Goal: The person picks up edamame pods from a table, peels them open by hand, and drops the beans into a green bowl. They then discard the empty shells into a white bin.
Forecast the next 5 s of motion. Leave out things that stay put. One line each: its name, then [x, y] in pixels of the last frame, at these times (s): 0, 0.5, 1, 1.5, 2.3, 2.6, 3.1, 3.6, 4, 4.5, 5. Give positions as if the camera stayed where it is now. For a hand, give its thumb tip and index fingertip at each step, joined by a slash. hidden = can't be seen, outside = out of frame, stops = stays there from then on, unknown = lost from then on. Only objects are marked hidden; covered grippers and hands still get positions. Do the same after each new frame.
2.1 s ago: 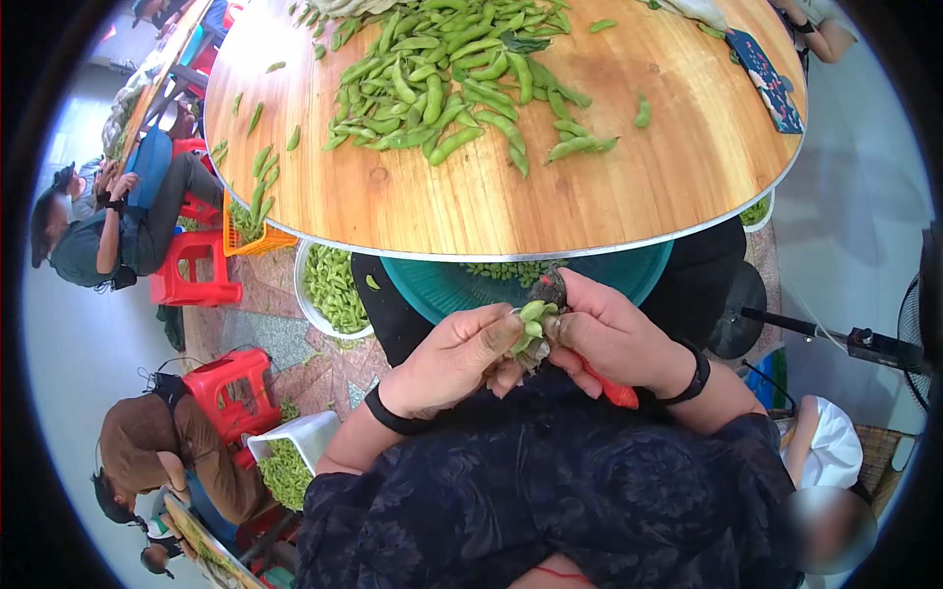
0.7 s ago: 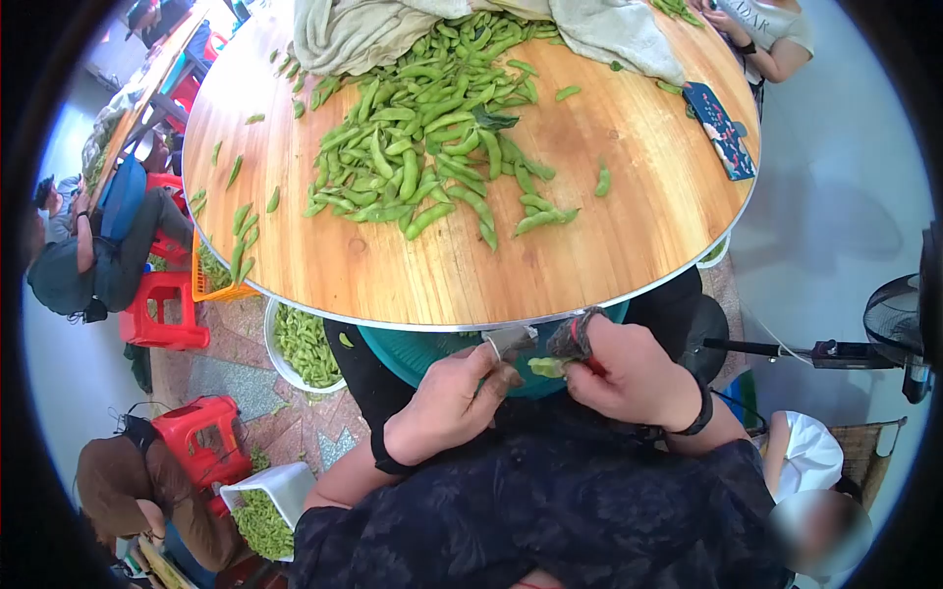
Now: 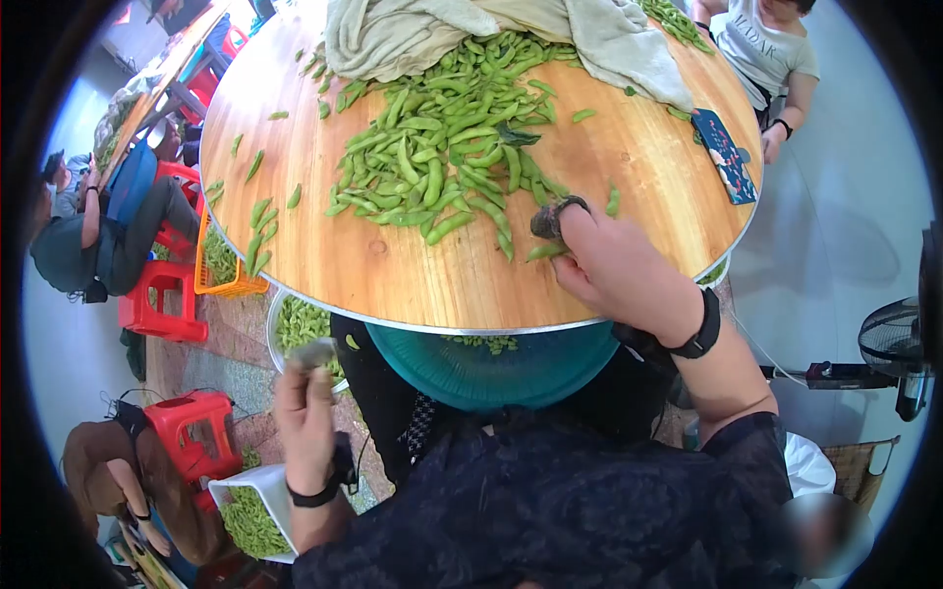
small red-handled knife: [579, 346] [572, 343] [532, 352] [586, 379] [596, 371] [586, 404] [562, 348] [553, 366] [546, 379] [538, 395] [589, 339]
green edamame pod: [545, 252] [507, 342] [502, 355] [511, 332] [511, 304] [506, 303] [509, 345] [493, 400] [498, 399] [502, 416] hidden
left hand: [322, 368]/[314, 342] [502, 362]/[518, 373] [497, 375]/[477, 385] [498, 347]/[511, 375] [509, 337]/[487, 348] [514, 326]/[485, 342] [486, 335]/[489, 365] [485, 370]/[493, 397] [489, 386]/[487, 412] [505, 397]/[505, 421] [282, 358]/[273, 342]
right hand: [571, 254]/[563, 226] [556, 346]/[549, 326] [524, 364]/[524, 350] [548, 344]/[535, 343] [547, 318]/[520, 326] [538, 323]/[511, 326] [534, 344]/[552, 324] [517, 400]/[529, 379] [522, 386]/[529, 370] [518, 405]/[534, 382] [588, 273]/[593, 262]

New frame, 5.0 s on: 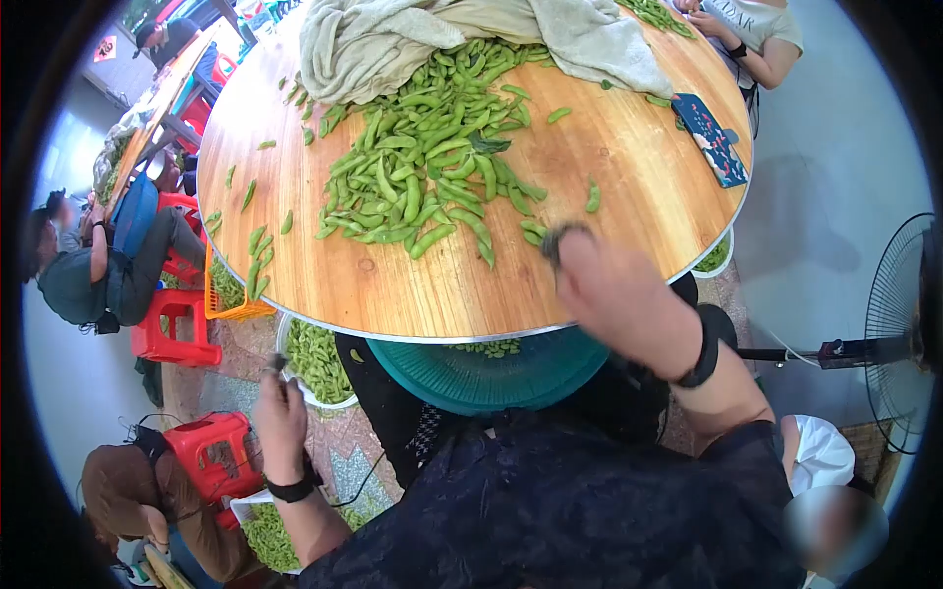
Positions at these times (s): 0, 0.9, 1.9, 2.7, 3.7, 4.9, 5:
small red-handled knife: [571, 340] [646, 229] [591, 385] [583, 418] [529, 383] hidden hidden
green edamame pod: [533, 227] [611, 233] [532, 317] [524, 366] [499, 376] hidden hidden
long green edamame pod: [548, 238] [548, 238] [548, 238] [548, 238] [548, 238] [490, 324] [473, 337]
left hand: [288, 376]/[279, 361] [571, 353]/[580, 319] [534, 339]/[541, 337] [522, 391]/[509, 385] [480, 374]/[490, 401] [477, 364]/[495, 332] [488, 354]/[506, 317]
right hand: [565, 274]/[569, 262] [616, 232]/[612, 213] [557, 323]/[546, 280] [536, 374]/[529, 370] [501, 387]/[517, 365] [527, 337]/[526, 312] [507, 374]/[511, 360]

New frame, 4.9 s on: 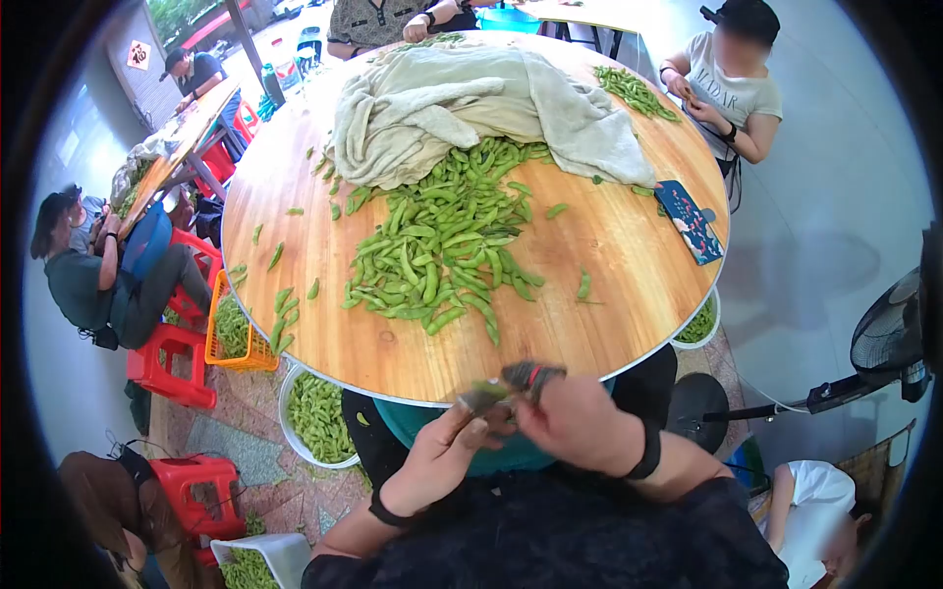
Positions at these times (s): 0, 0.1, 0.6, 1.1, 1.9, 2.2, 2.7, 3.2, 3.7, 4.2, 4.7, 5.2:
small red-handled knife: hidden hidden [533, 413] hidden hidden hidden hidden [547, 468] [552, 456] [548, 441] [543, 427] [558, 415]
long green edamame pod: [494, 392] [478, 402] [493, 415] [500, 436] [493, 443] [485, 442] [493, 438] [502, 444] [512, 434] [488, 429] [503, 433] [522, 416]
left hand: [484, 422]/[499, 397] [493, 414]/[508, 385] [487, 430]/[498, 443] [494, 451]/[483, 453] [492, 453]/[479, 447] [490, 445]/[482, 440] [497, 460]/[470, 446] [491, 440]/[487, 460] [497, 437]/[497, 463] [471, 434]/[475, 454] [477, 435]/[490, 443] [494, 438]/[506, 435]
right hand: [526, 400]/[525, 380] [509, 430]/[513, 418] [524, 424]/[516, 412] [515, 438]/[519, 428] [504, 446]/[506, 440] [496, 448]/[507, 436] [501, 443]/[516, 431] [512, 443]/[507, 447] [519, 430]/[514, 433] [517, 429]/[526, 421] [523, 428]/[535, 423] [535, 419]/[544, 410]

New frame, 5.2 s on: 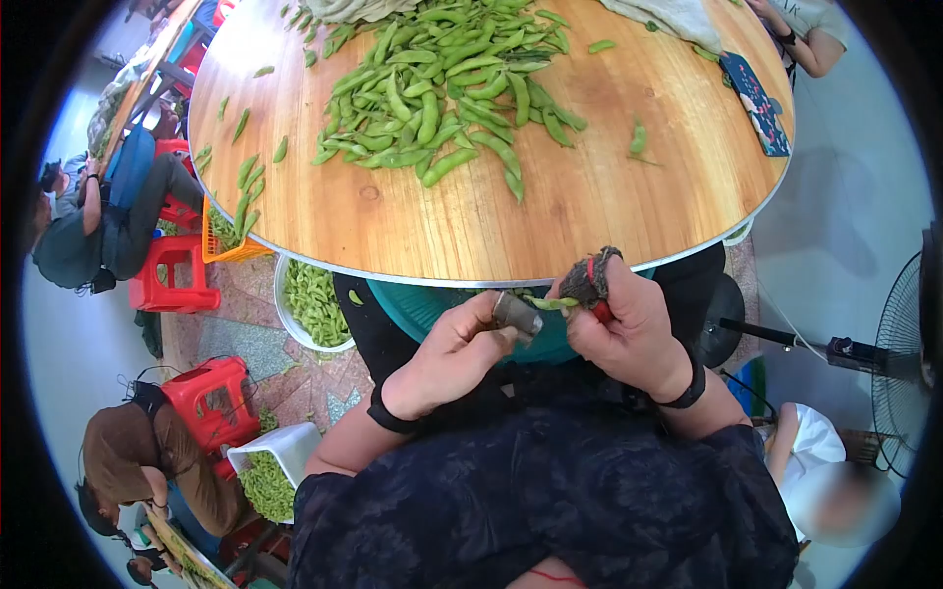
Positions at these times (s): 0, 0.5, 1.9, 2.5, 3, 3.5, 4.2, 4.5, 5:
small red-handled knife: [601, 311] [590, 340] hidden hidden hidden [631, 174] [577, 269] [555, 304] [567, 345]
long green edamame pod: [548, 302] [543, 356] hidden [447, 370] hidden hidden hidden hidden hidden
short green edamame pod: [638, 140] [638, 140] [638, 140] [638, 140] [639, 144] [591, 196] [509, 283] [513, 307] [518, 337]
left hand: [511, 333]/[527, 329] [526, 368]/[514, 368] [470, 373]/[493, 292] [443, 348]/[473, 298] [282, 327]/[243, 306] [419, 320]/[469, 325] [505, 317]/[506, 323] [503, 332]/[493, 335] [515, 368]/[513, 361]
right hand: [569, 312]/[583, 302] [564, 359]/[557, 346] [486, 390]/[500, 382] [515, 364]/[513, 353] [660, 157]/[672, 153] [594, 171]/[596, 143] [564, 288]/[544, 267] [549, 319]/[551, 301] [543, 336]/[544, 320]

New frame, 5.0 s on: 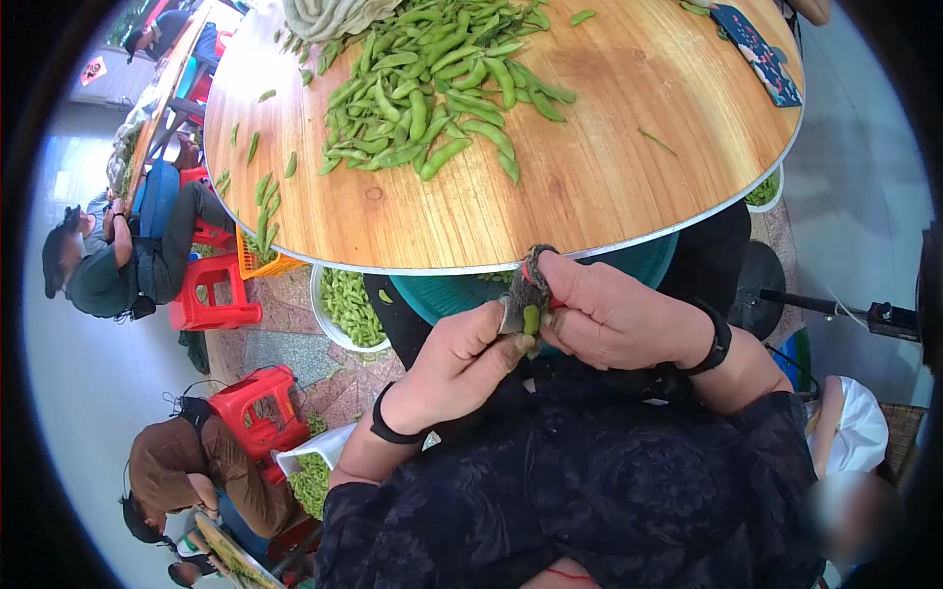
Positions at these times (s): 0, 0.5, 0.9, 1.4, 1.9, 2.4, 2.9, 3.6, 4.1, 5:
small red-handled knife: [572, 324] [586, 369] [559, 310] [560, 268] [559, 219] [556, 164] [558, 233] [558, 309] [593, 360] [548, 318]
short green edamame pod: [530, 320] [518, 306] [508, 310] [515, 326] [305, 312] hidden hidden hidden hidden hidden
plump green edamame pod: hidden hidden hidden hidden hidden [489, 161] [498, 293] [528, 311] [519, 305] [522, 318]
left hand: [525, 350]/[523, 344] [524, 331]/[501, 325] [488, 316]/[501, 337] [500, 327]/[491, 353] [342, 333]/[326, 321] [449, 316]/[459, 295] [484, 308]/[508, 319] [525, 339]/[506, 327] [513, 336]/[509, 317] [526, 344]/[517, 332]
right hand: [547, 316]/[546, 299] [528, 304]/[522, 310] [526, 324]/[524, 316] [564, 317]/[565, 297] [555, 170]/[558, 151] [519, 171]/[515, 120] [544, 284]/[541, 268] [548, 312]/[554, 298] [542, 306]/[523, 309] [539, 328]/[529, 321]

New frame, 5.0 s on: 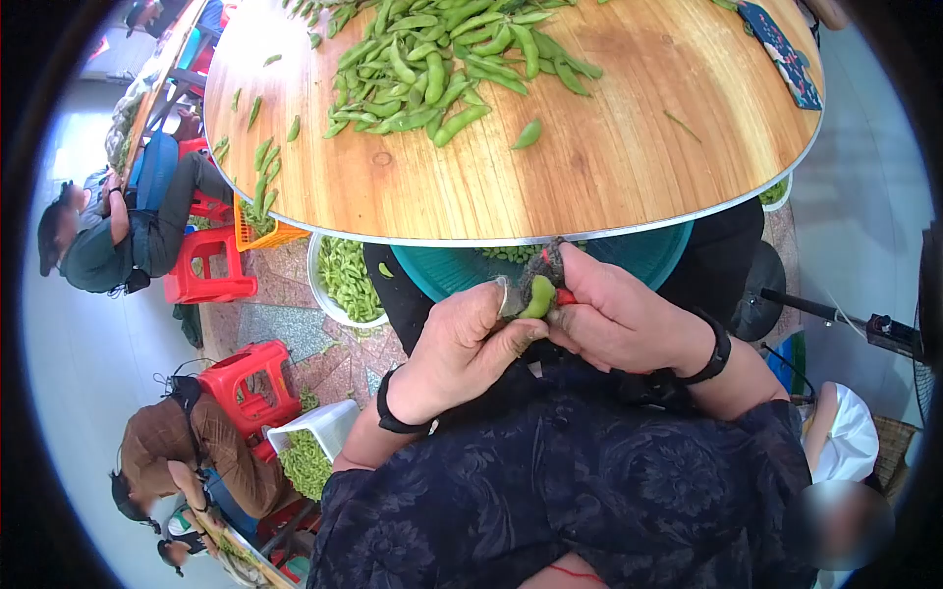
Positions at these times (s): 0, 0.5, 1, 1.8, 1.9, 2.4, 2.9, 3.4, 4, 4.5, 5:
small red-handled knife: [566, 299] [565, 304] [605, 350] [567, 208] [561, 188] [607, 221] [659, 263] [607, 156] [631, 244] [619, 258] hidden
plump green edamame pod: [538, 297] [532, 304] [533, 299] [511, 193] [510, 199] [524, 222] [536, 199] [535, 175] [515, 197] [530, 256] [529, 290]
left hand: [540, 325]/[531, 312] [535, 336]/[528, 327] [507, 308]/[531, 333] [512, 212]/[527, 224] [500, 216]/[515, 227] [515, 237]/[508, 247] [504, 201]/[543, 228] [505, 192]/[538, 224] [474, 186]/[549, 225] [520, 290]/[502, 270] [525, 314]/[503, 306]
right hand: [556, 309]/[546, 301] [551, 318]/[544, 310] [551, 309]/[523, 303] [541, 195]/[543, 180] [545, 202]/[552, 187] [553, 220]/[555, 193] [559, 179]/[546, 188] [580, 158]/[556, 155] [554, 169]/[524, 177] [558, 241]/[552, 246] [562, 285]/[573, 257]

